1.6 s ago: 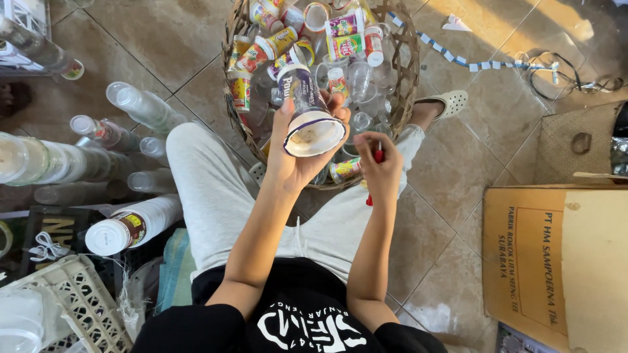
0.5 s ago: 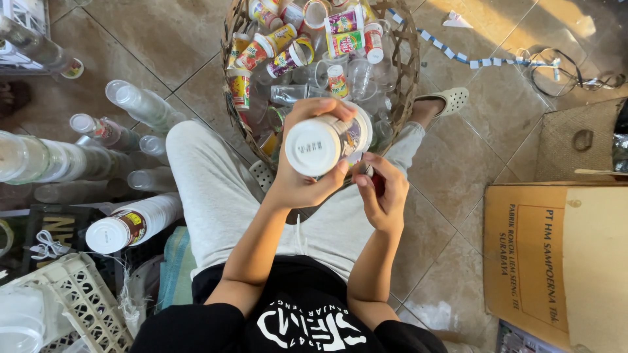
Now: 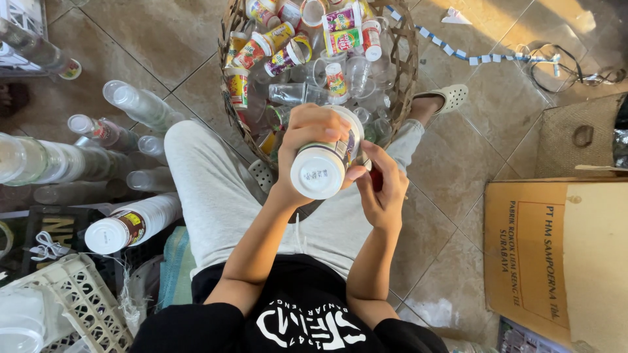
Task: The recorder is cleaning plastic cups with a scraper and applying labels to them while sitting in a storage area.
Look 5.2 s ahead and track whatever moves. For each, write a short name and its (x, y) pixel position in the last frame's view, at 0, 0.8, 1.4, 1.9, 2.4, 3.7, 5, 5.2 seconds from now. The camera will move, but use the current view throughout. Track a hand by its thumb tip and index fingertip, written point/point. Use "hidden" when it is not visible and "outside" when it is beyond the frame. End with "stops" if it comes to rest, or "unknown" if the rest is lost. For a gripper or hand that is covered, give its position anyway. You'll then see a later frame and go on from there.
purple-labelled white plastic cup: (326, 154) (311, 145) (310, 142) (303, 135) (304, 134) (314, 131) (296, 135) (297, 143)
red-handled utility knife: (374, 175) (377, 173) (365, 179) (358, 178) (359, 181) (358, 170) (344, 169) (348, 169)
left hand: (369, 171)/(338, 136) (338, 164)/(313, 121) (327, 171)/(290, 105) (321, 147)/(291, 89) (328, 132)/(295, 92) (330, 128)/(311, 94) (307, 138)/(288, 96) (314, 145)/(291, 104)
right hand: (364, 168)/(367, 146) (360, 166)/(367, 146) (361, 180)/(366, 140) (346, 177)/(360, 138) (347, 182)/(360, 141) (357, 170)/(359, 134) (345, 168)/(346, 122) (353, 166)/(343, 122)

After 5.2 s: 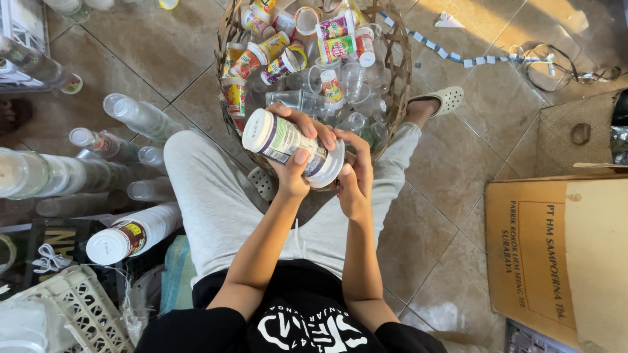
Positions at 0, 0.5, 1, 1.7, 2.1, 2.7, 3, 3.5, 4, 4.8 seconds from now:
purple-labelled white plastic cup: (292, 147) (288, 150) (282, 151) (280, 153) (287, 153) (288, 157) (285, 156) (287, 157) (285, 161) (285, 167)
left hand: (309, 149)/(286, 110) (304, 168)/(287, 122) (296, 173)/(284, 124) (295, 175)/(283, 129) (300, 174)/(290, 127) (301, 178)/(291, 132) (301, 176)/(290, 133) (303, 175)/(294, 133) (303, 182)/(294, 140) (304, 194)/(298, 150)
right hand: (347, 168)/(337, 126) (340, 178)/(337, 138) (336, 186)/(334, 139) (333, 190)/(331, 143) (342, 186)/(340, 142) (342, 183)/(337, 144) (339, 186)/(336, 145) (342, 190)/(341, 148) (342, 189)/(340, 150) (346, 187)/(341, 158)

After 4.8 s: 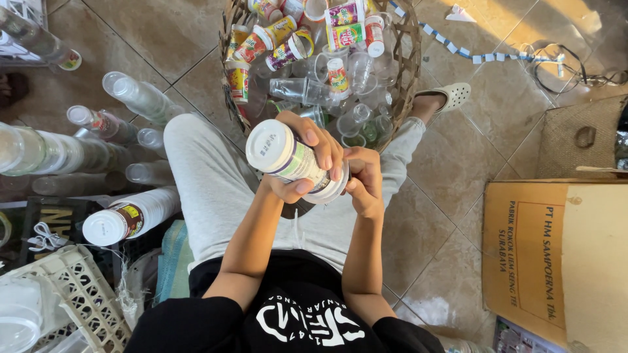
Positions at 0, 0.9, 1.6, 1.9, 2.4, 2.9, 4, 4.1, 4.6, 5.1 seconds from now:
purple-labelled white plastic cup: (295, 159) (329, 106) (331, 108) (332, 107) (329, 109) (333, 108) (296, 92) (291, 89) (305, 94) (320, 100)
red-handled utility knife: (350, 177) (357, 163) (362, 161) (362, 159) (362, 163) (368, 161) (349, 151) (342, 149) (349, 146) (371, 152)
left hand: (314, 187)/(310, 142) (335, 100)/(348, 101) (363, 121)/(342, 102) (364, 124)/(346, 104) (360, 121)/(342, 99) (365, 122)/(346, 100) (311, 81)/(311, 77) (305, 78)/(307, 75) (311, 83)/(315, 81) (330, 91)/(330, 86)
right hand: (353, 182)/(348, 152) (354, 167)/(376, 135) (366, 165)/(365, 137) (365, 167)/(374, 134) (362, 171)/(378, 138) (366, 168)/(366, 143) (326, 143)/(331, 134) (322, 148)/(327, 145) (351, 124)/(348, 126) (370, 157)/(374, 143)

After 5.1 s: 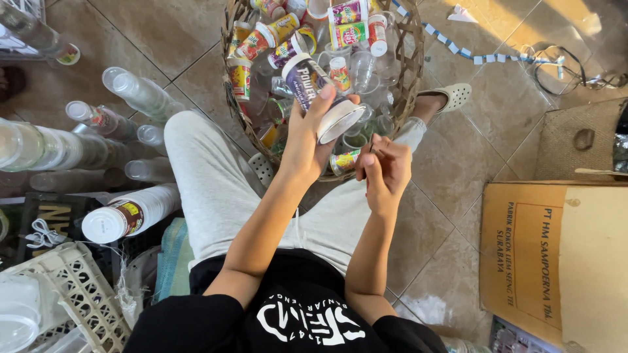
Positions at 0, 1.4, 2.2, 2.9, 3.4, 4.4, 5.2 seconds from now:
purple-labelled white plastic cup: (321, 97) (347, 117) (346, 117) (341, 116) (337, 115) (340, 118) (339, 120)
red-handled utility knife: (371, 150) (360, 167) (361, 164) (362, 160) (359, 162) (362, 160) (374, 153)
left hand: (331, 89)/(331, 84) (371, 122)/(347, 106) (370, 121)/(348, 110) (367, 120)/(355, 111) (364, 117)/(355, 109) (366, 122)/(358, 108) (366, 122)/(345, 100)
right hand: (370, 155)/(374, 141) (346, 163)/(352, 163) (347, 164)/(353, 163) (353, 159)/(357, 161) (349, 160)/(355, 166) (353, 160)/(359, 165) (380, 145)/(373, 150)

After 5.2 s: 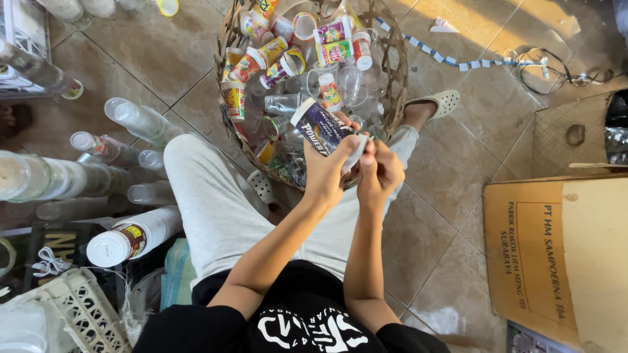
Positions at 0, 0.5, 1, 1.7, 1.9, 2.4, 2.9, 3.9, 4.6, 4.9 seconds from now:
purple-labelled white plastic cup: (328, 133) (320, 133) (324, 137) (331, 139) (336, 140) (336, 142) (331, 143) (325, 127) (325, 131) (318, 124)
red-handled utility knife: (365, 162) (356, 164) (365, 160) (363, 174) (369, 168) (375, 169) (365, 177) (344, 166) (346, 168) (342, 162)
left hand: (354, 133)/(332, 114) (345, 128)/(329, 113) (353, 139)/(321, 111) (359, 138)/(344, 125) (362, 140)/(349, 129) (363, 142)/(334, 119) (358, 147)/(327, 113) (335, 119)/(338, 113) (353, 125)/(336, 113) (346, 124)/(325, 113)
right hand: (369, 154)/(364, 159) (349, 166)/(351, 168) (367, 160)/(364, 162) (360, 172)/(360, 176) (370, 167)/(367, 167) (384, 148)/(374, 159) (381, 149)/(372, 163) (335, 164)/(339, 165) (343, 163)/(344, 166) (333, 158)/(337, 162)

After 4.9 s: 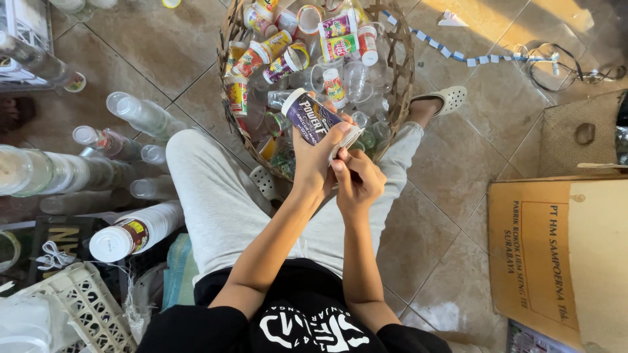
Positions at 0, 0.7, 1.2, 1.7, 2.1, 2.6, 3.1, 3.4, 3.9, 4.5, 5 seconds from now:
purple-labelled white plastic cup: (319, 124) (312, 128) (315, 129) (311, 132) (305, 126) (266, 108) (259, 103) (263, 103) (281, 120) (297, 126) (312, 118)
red-handled utility knife: (342, 162) (346, 165) (348, 165) (346, 172) (361, 180) (372, 188) (373, 179) (353, 178) (348, 185) (342, 178) (336, 168)
left hand: (347, 124)/(326, 112) (345, 129)/(309, 98) (342, 127)/(325, 101) (344, 137)/(303, 95) (336, 135)/(301, 86) (291, 115)/(267, 72) (280, 108)/(258, 70) (281, 106)/(271, 70) (295, 146)/(301, 86) (316, 154)/(320, 95) (327, 109)/(318, 111)
right hand: (334, 158)/(338, 162) (363, 146)/(352, 156) (355, 156)/(348, 168) (359, 159)/(349, 171) (390, 155)/(378, 165) (387, 158)/(383, 142) (368, 150)/(370, 121) (333, 152)/(330, 144) (341, 151)/(339, 146) (345, 140)/(341, 138) (317, 165)/(322, 158)

